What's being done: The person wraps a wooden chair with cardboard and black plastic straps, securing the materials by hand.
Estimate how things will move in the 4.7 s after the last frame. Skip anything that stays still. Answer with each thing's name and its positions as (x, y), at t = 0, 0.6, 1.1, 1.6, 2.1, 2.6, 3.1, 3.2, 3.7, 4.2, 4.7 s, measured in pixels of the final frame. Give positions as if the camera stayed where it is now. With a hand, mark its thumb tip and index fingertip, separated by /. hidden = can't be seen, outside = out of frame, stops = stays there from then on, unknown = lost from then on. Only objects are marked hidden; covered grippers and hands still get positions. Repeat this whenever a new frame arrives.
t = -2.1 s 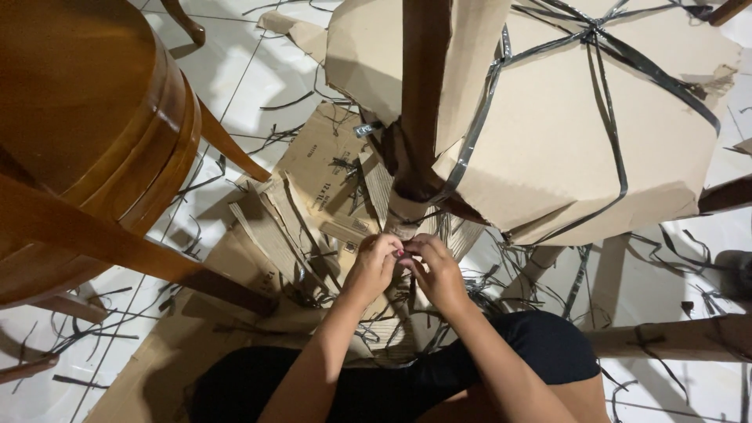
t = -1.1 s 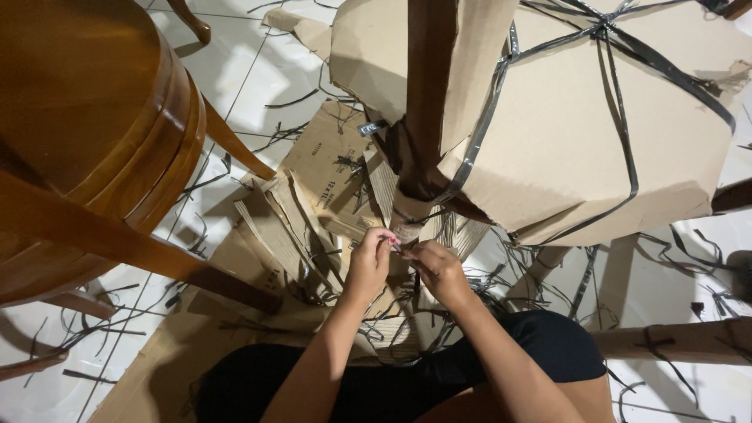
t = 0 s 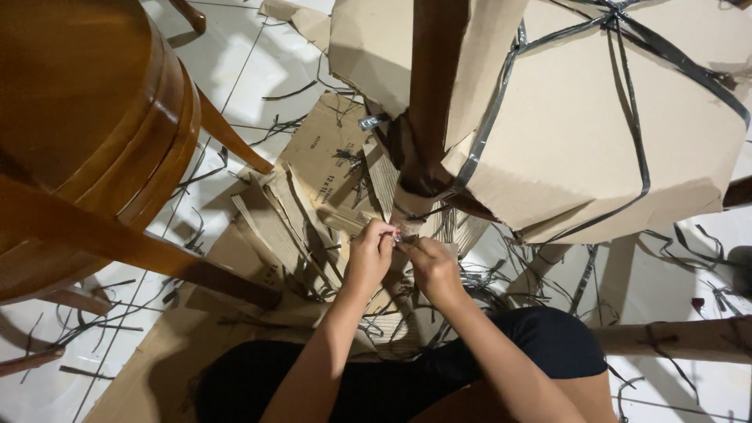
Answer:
thin black plastic strap: (398, 237) (410, 246) (406, 240) (411, 237) (418, 239) (418, 240) (413, 239) stops
left hand: (391, 236)/(394, 231) (408, 247)/(403, 247) (385, 243)/(387, 246) (406, 248)/(398, 241) (412, 245)/(416, 245) (412, 242)/(414, 239) (406, 242)/(411, 237) (405, 241)/(410, 237) (405, 234)/(407, 234) (408, 237)/(403, 233) (407, 252)/(401, 244)
right hand: (410, 249)/(402, 250) (409, 252)/(408, 254) (425, 241)/(423, 244) (418, 234)/(420, 235) (421, 238)/(423, 239) (415, 250)/(415, 249) (413, 246)/(415, 237) (417, 239)/(415, 237) (423, 241)/(412, 241) (418, 243)/(415, 247) (418, 241)/(420, 247)

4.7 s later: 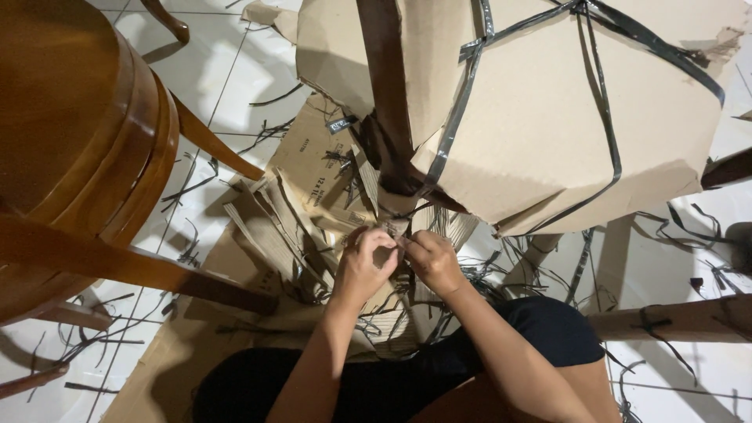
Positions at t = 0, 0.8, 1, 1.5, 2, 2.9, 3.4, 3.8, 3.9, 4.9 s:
thin black plastic strap: (397, 239) (395, 238) (395, 240) (393, 242) (394, 240) (344, 295) (341, 289) (362, 279) (366, 286) (408, 249)
left hand: (396, 254)/(388, 247) (395, 244)/(368, 226) (400, 237)/(366, 226) (399, 248)/(369, 236) (387, 243)/(365, 242) (322, 310)/(319, 297) (327, 294)/(337, 289) (340, 284)/(344, 298) (343, 286)/(349, 300) (369, 280)/(372, 284)
right hand: (406, 242)/(408, 248) (400, 242)/(399, 241) (396, 243)/(396, 239) (394, 245)/(396, 244) (410, 236)/(407, 238) (369, 303)/(365, 298) (356, 303)/(344, 291) (393, 276)/(384, 271) (392, 292)/(383, 290) (455, 230)/(452, 229)

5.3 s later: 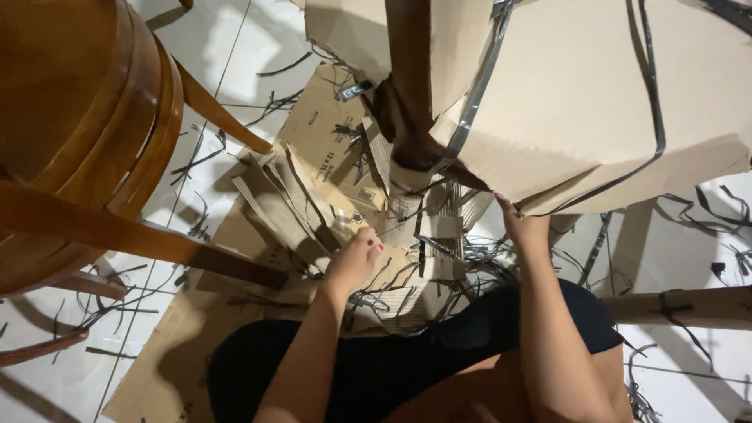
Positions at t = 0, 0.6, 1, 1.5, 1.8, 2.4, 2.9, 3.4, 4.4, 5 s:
thin black plastic strap: (429, 215) (399, 213) (400, 219) (401, 214) (398, 216) (405, 236) (411, 247) (397, 244) (396, 241) (396, 252)
left hand: (380, 253)/(377, 241) (366, 212)/(351, 190) (365, 221)/(373, 219) (379, 228)/(365, 210) (358, 216)/(351, 202) (378, 257)/(381, 253) (391, 253)/(404, 249) (386, 258)/(393, 262) (388, 248)/(385, 243) (379, 250)/(383, 252)
right hand: (499, 195)/(513, 189) (407, 201)/(414, 206) (410, 214)/(413, 218) (414, 210)/(405, 210) (421, 210)/(411, 211) (421, 255)/(418, 256) (414, 274)/(415, 279) (402, 265)/(396, 256) (399, 271)/(392, 258) (398, 258)/(396, 255)

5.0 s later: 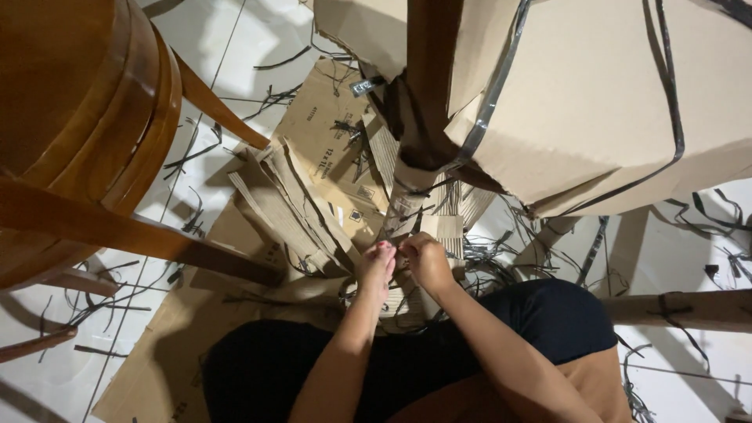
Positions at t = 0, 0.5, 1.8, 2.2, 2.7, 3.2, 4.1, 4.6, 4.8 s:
left hand: (383, 242)/(385, 244) (372, 232)/(380, 235) (397, 248)/(395, 242) (401, 241)/(394, 240) (402, 249)/(395, 242) (402, 248)/(395, 242) (400, 249)/(395, 243) stops
right hand: (402, 249)/(400, 246) (389, 255)/(390, 258) (415, 252)/(411, 249) (396, 265)/(393, 259) (402, 253)/(404, 239) (404, 259)/(408, 258) (398, 249)/(400, 244) stops

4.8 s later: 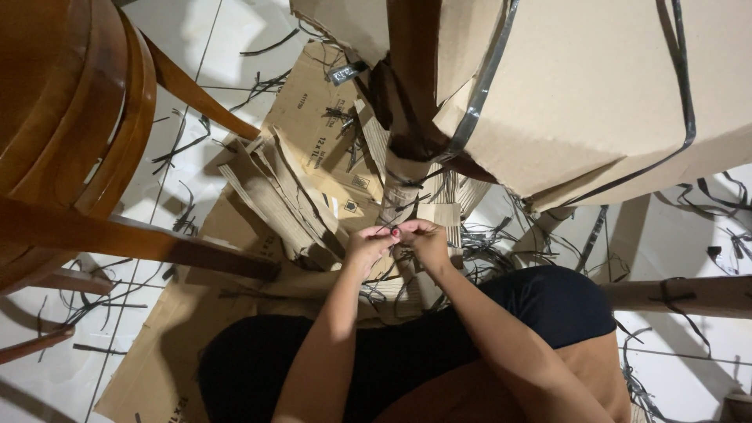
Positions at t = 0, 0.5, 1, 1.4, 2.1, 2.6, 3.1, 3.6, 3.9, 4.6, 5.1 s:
thin black plastic strap: (395, 228) (397, 231) (394, 229) (395, 231) (396, 233) (394, 231) (398, 225) (397, 204) stops
left hand: (398, 240)/(390, 233) (395, 243)/(388, 235) (390, 238)/(384, 229) (393, 240)/(387, 235) (392, 237)/(390, 231) (393, 237)/(389, 230) (385, 227)/(379, 224) (409, 259)/(396, 265) (403, 258)/(389, 257) (399, 252)/(394, 252) (401, 265)/(401, 263)
right hand: (395, 232)/(396, 226) (398, 235)/(400, 229) (398, 235)/(400, 233) (396, 238)/(401, 232) (404, 244)/(404, 243) (396, 249)/(395, 249) (408, 252)/(410, 252) (406, 252)/(405, 251) (431, 265)/(429, 263) (397, 264)/(395, 263) (398, 252)/(395, 252)

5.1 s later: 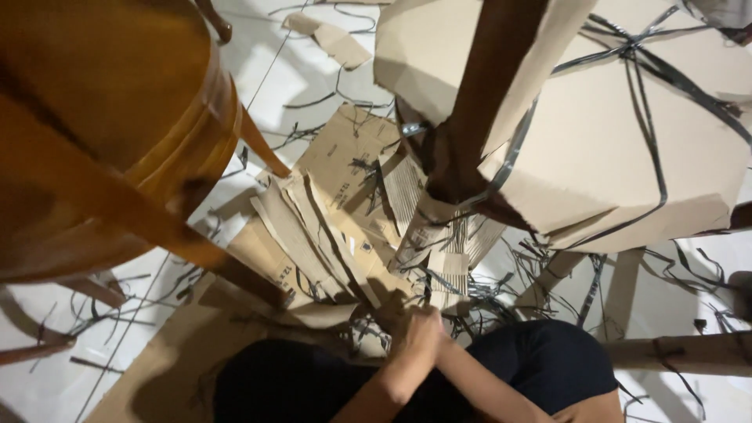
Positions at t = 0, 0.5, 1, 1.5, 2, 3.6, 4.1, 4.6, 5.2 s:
wooden chair wrapped in cardboard: (550, 118) (567, 138) (587, 136) (650, 129) (665, 135) (612, 58) (578, 25) (536, 78) (505, 101)
left hand: (428, 326)/(429, 324) (433, 323)/(434, 317) (420, 320)/(426, 310) (423, 320)/(429, 312) (436, 281)/(430, 261) (479, 1)/outside (399, 43)/(363, 12) (382, 131)/(348, 136) (370, 211)/(330, 206)
right hand: (422, 313)/(417, 312) (420, 266)/(431, 281) (433, 272)/(438, 266) (489, 280)/(504, 286) (497, 285)/(512, 288) unknown

